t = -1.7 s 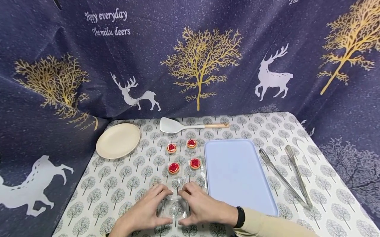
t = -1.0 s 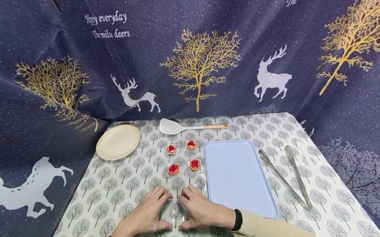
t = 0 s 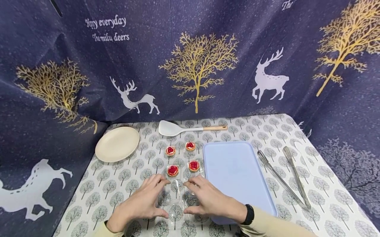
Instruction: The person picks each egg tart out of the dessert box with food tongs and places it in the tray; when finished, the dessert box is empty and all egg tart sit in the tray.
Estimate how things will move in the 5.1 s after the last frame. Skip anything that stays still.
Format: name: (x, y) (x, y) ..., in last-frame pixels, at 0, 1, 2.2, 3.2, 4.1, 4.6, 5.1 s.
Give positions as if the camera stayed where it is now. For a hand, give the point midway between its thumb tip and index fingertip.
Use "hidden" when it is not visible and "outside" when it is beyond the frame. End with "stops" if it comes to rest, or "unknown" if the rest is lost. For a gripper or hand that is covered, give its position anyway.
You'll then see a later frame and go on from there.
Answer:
metal food tongs: (286, 178) (286, 178) (286, 178) (287, 179) (285, 175) (280, 166) (263, 153)
left hand: (169, 200) (176, 166) (185, 147) (190, 145) stops
right hand: (182, 199) (223, 166) (265, 159) (283, 167) (278, 165) (276, 159) (258, 150)

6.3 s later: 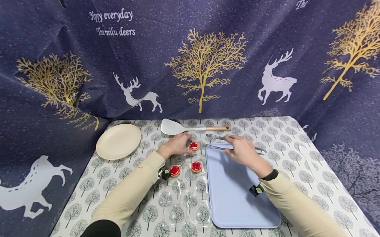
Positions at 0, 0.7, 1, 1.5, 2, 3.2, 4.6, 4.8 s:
metal food tongs: (233, 144) (219, 142) (216, 143) (215, 143) (213, 143) (214, 141) (222, 141) (225, 142)
egg tart with red topping: (194, 146) (194, 146) (194, 146) (194, 146) (194, 145) (195, 143) (201, 141) (203, 141)
right hand: (223, 144) (212, 144) (209, 145) (208, 145) (205, 145) (207, 144) (213, 144) (215, 144)

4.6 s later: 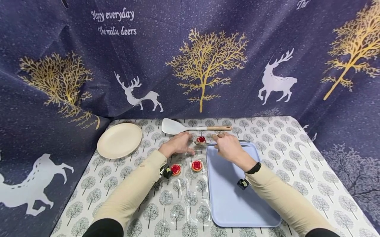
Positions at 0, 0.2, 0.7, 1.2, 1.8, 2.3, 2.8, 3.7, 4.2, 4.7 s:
metal food tongs: (222, 141) (225, 141) (235, 144) (246, 151) (253, 157) (253, 157) (253, 158) (250, 157) (245, 156) (238, 156)
egg tart with red topping: (201, 140) (204, 140) (212, 141) (223, 146) (228, 152) stops
right hand: (214, 143) (216, 143) (226, 144) (236, 150) (243, 155) (242, 156) (242, 158) (239, 156) (233, 156) (228, 157)

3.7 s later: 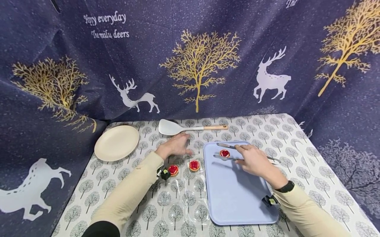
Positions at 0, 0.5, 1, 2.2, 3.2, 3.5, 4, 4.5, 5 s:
metal food tongs: (246, 155) (241, 154) (234, 154) (220, 159) stops
left hand: (192, 145) (192, 144) (190, 151) (191, 163) unknown
right hand: (235, 154) (229, 154) (224, 156) (212, 161) (207, 163) stops

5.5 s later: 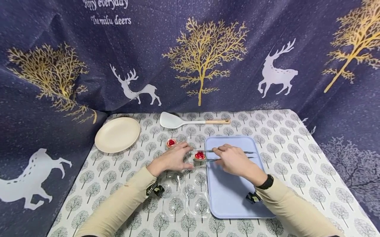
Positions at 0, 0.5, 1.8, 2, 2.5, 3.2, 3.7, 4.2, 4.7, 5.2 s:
metal food tongs: (224, 155) (230, 155) (251, 158) (254, 159) (258, 163) (258, 165) (257, 166) (256, 162) (250, 157) (242, 154)
egg tart with red topping: (200, 156) (205, 155) (223, 154) (226, 155) (230, 158) (230, 159) stops
left hand: (193, 159) (193, 159) (193, 159) (193, 159) (193, 159) (193, 159) (193, 159) (193, 159) (191, 155) (183, 153)
right hand: (214, 157) (219, 156) (238, 158) (241, 158) (245, 161) (246, 163) (245, 164) (244, 161) (238, 156) (229, 153)

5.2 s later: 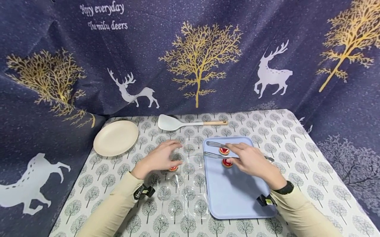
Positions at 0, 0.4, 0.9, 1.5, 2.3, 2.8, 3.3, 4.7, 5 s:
metal food tongs: (239, 154) (233, 152) (223, 150) (214, 152) (205, 154) (202, 157) (199, 160) (195, 160) (194, 160)
left hand: (181, 154) (178, 155) (175, 157) (171, 158) (171, 160) (171, 163) stops
right hand: (226, 153) (221, 151) (211, 150) (203, 153) (195, 156) (191, 159) (188, 161) (184, 164) (184, 164)

